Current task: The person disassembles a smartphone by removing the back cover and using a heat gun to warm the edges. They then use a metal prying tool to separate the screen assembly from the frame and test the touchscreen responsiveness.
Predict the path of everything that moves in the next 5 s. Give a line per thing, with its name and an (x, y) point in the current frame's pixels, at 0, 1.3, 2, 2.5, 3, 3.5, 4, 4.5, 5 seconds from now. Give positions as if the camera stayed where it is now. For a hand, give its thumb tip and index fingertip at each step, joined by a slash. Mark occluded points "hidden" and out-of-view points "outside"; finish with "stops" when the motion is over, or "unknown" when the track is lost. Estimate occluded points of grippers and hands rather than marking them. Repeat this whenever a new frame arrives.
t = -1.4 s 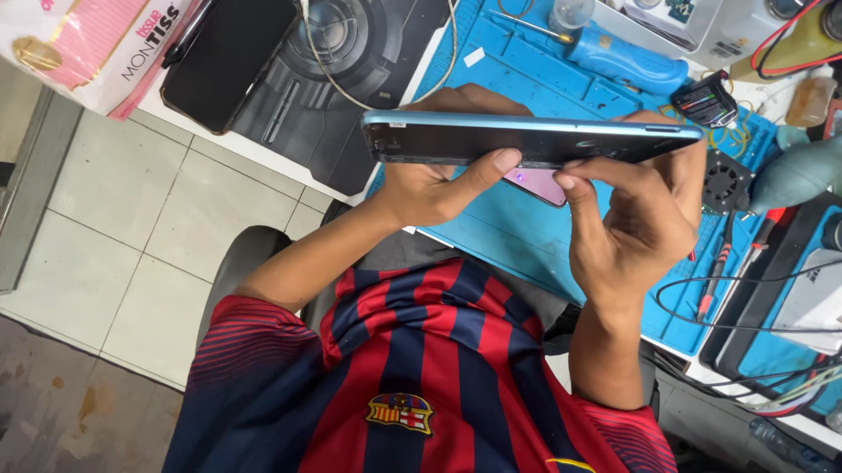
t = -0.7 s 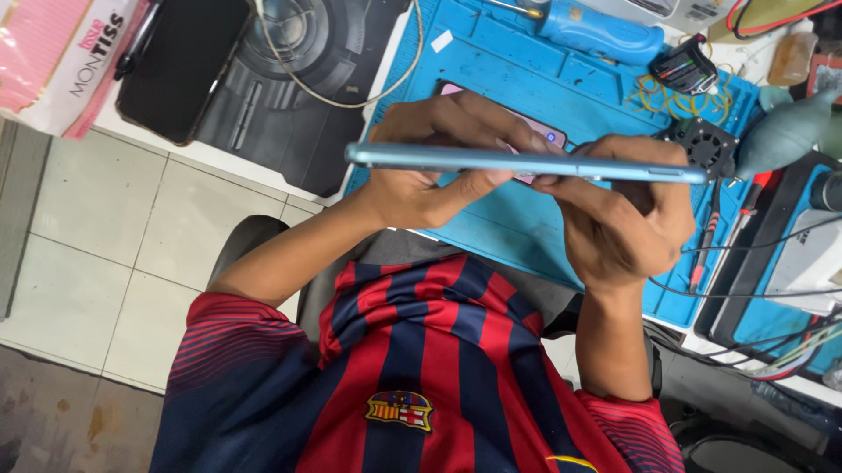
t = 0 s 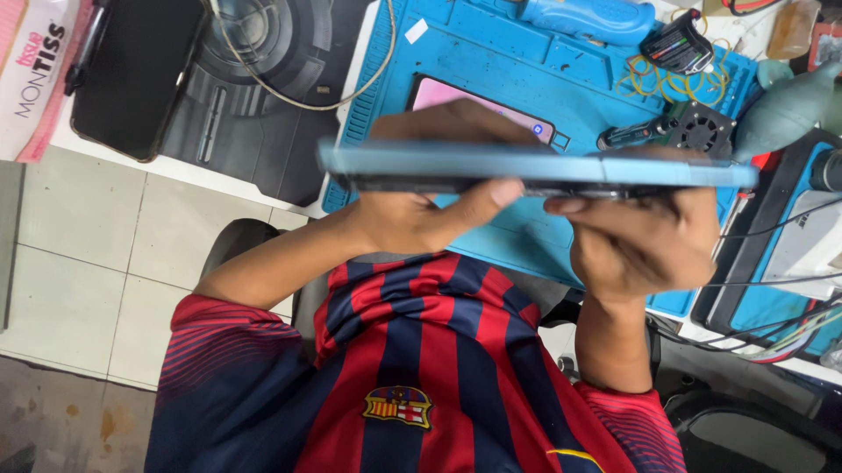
blue phone back cover: (537, 171) (611, 219) (598, 195) (576, 204) (552, 212) (529, 221) (594, 195) (578, 202) (566, 200)
smartphone with pink screen: (480, 116) (484, 127) (557, 161) (578, 168) (580, 165) (524, 223) (582, 212) (575, 216) (569, 207)
left hand: (477, 175)/(502, 153) (452, 166)/(490, 87) (543, 207)/(515, 123) (585, 223)/(557, 127) (603, 210)/(566, 112) (566, 161)/(567, 142) (541, 139)/(543, 133) (532, 192)/(543, 175) (545, 208)/(561, 185)
right hand: (555, 180)/(600, 192) (688, 212)/(640, 178) (655, 227)/(606, 154) (638, 222)/(587, 149) (629, 218)/(568, 153) (530, 245)/(512, 186) (641, 239)/(629, 216) (650, 235)/(647, 213) (606, 220)/(628, 203)

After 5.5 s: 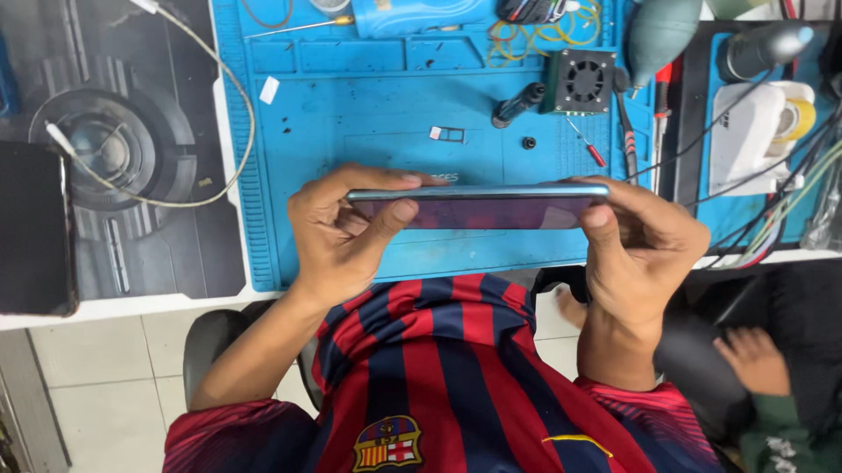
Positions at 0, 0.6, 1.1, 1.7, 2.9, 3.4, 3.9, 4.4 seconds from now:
blue phone back cover: (479, 193) (556, 195) (527, 190) (571, 135) (453, 218) (471, 191) (469, 200) (479, 211)
smartphone with pink screen: (479, 210) (548, 204) (523, 201) (576, 138) (452, 224) (471, 198) (469, 206) (479, 219)
left hand: (422, 187)/(418, 169) (484, 185)/(488, 172) (480, 165)/(487, 150) (502, 213)/(490, 138) (379, 134)/(440, 112) (448, 238)/(428, 72) (458, 267)/(433, 80) (424, 141)/(474, 123)
right hand: (590, 205)/(592, 183) (623, 201)/(623, 162) (575, 215)/(589, 176) (595, 171)/(594, 154) (528, 205)/(408, 182) (545, 183)/(479, 160) (547, 172)/(454, 164) (559, 182)/(416, 191)

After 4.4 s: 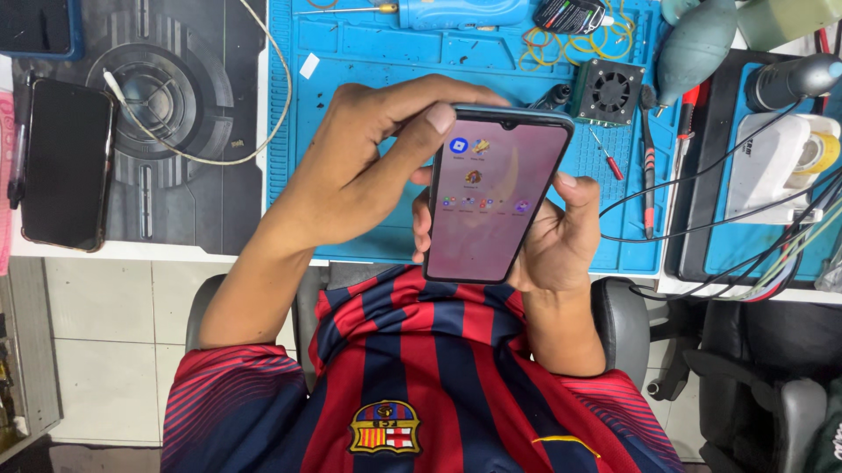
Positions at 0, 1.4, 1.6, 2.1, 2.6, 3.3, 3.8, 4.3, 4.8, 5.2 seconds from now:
blue phone back cover: (491, 189) (496, 189) (499, 188) (499, 185) (524, 180) (582, 192) (640, 193) (639, 239) (615, 243) (625, 245)
smartphone with pink screen: (489, 197) (494, 197) (498, 196) (498, 193) (521, 186) (574, 198) (623, 200) (602, 248) (581, 251) (592, 249)
left hand: (444, 109)/(494, 98) (444, 106)/(485, 101) (445, 105)/(484, 101) (460, 92)/(503, 91) (479, 119)/(507, 67) (624, 193)/(640, 126) (662, 273)/(674, 128) (610, 283)/(673, 229) (597, 285)/(656, 253) (604, 261)/(648, 230)
right hand: (572, 169)/(433, 169) (572, 184)/(448, 158) (574, 187)/(450, 159) (572, 185)/(451, 155) (595, 181)/(501, 138) (635, 229)/(582, 179) (626, 246)/(575, 199) (658, 286)/(658, 239) (639, 292)/(632, 236) (632, 296)/(629, 219)

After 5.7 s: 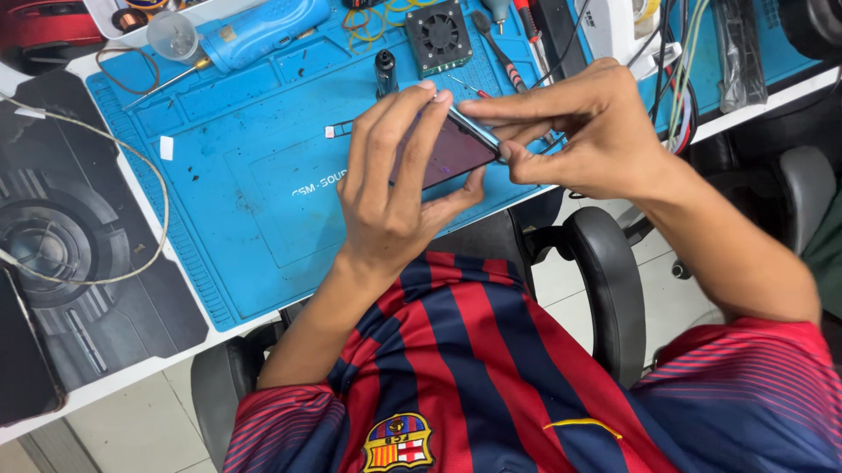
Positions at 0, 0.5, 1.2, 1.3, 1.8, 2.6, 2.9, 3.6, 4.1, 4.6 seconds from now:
blue phone back cover: (467, 129) (443, 124) (425, 116) (429, 113) (413, 110) (400, 103) (407, 93) (407, 91) (405, 104) (405, 93)
smartphone with pink screen: (445, 151) (422, 149) (403, 143) (407, 142) (400, 136) (391, 126) (402, 121) (399, 121) (401, 132) (396, 125)
left hand: (479, 150)/(443, 97) (466, 149)/(414, 91) (455, 158)/(436, 116) (455, 164)/(441, 126) (448, 159)/(437, 107) (436, 147)/(438, 107) (451, 129)/(428, 102) (440, 102)/(422, 94) (431, 106)/(413, 95) (438, 105)/(419, 84)
right hand: (507, 155)/(475, 100) (488, 137)/(457, 104) (483, 143)/(438, 104) (480, 141)/(432, 98) (475, 135)/(424, 90) (440, 126)/(432, 84) (443, 137)/(439, 88) (437, 126)/(432, 93) (430, 158)/(434, 139) (440, 143)/(436, 125)

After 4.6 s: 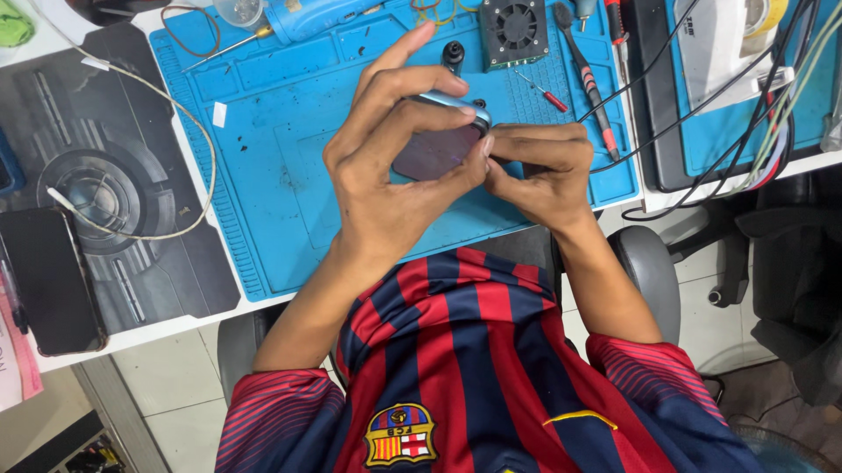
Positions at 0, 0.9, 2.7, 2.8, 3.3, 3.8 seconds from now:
blue phone back cover: (450, 110) (450, 107) (363, 110) (363, 106) (355, 100) (349, 105)
smartphone with pink screen: (435, 145) (437, 143) (349, 116) (343, 120) (334, 141) (325, 169)
left hand: (482, 138)/(463, 120) (476, 129)/(461, 112) (278, 56)/(249, 45) (277, 53)/(258, 51) (279, 96)/(244, 73) (244, 143)/(240, 131)
right hand: (482, 160)/(481, 142) (470, 177)/(471, 155) (424, 172)/(397, 119) (423, 171)/(400, 118) (427, 146)/(422, 115) (421, 146)/(419, 129)

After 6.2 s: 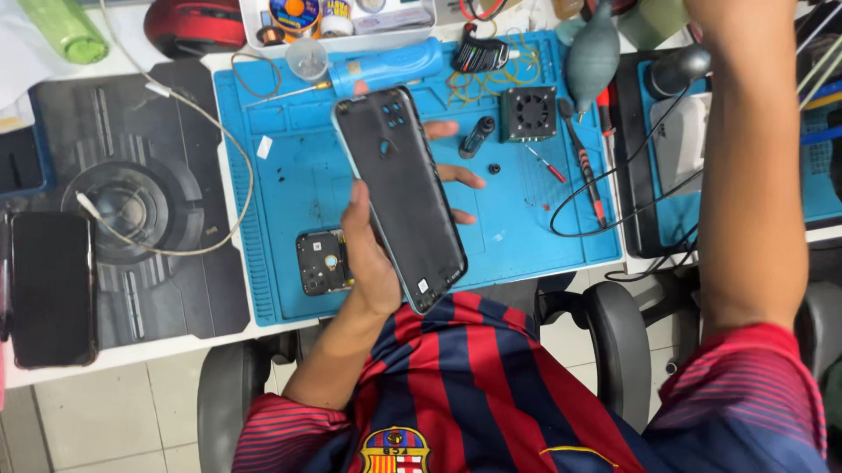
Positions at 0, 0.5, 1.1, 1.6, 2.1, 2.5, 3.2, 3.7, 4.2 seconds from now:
blue phone back cover: (400, 197) (414, 205) (448, 193) (487, 192) (501, 189) (514, 205) (516, 209) (513, 204) (509, 201)
silver metal prying knife: hidden hidden hidden (617, 158) (620, 176) (632, 199) (643, 221) stops
left hand: (360, 191)/(417, 120) (369, 180)/(378, 99) (430, 202)/(422, 104) (495, 258)/(465, 139) (520, 297)/(481, 160) (516, 316)/(493, 184) (518, 322)/(504, 184) (511, 308)/(501, 179) (507, 303)/(497, 175)

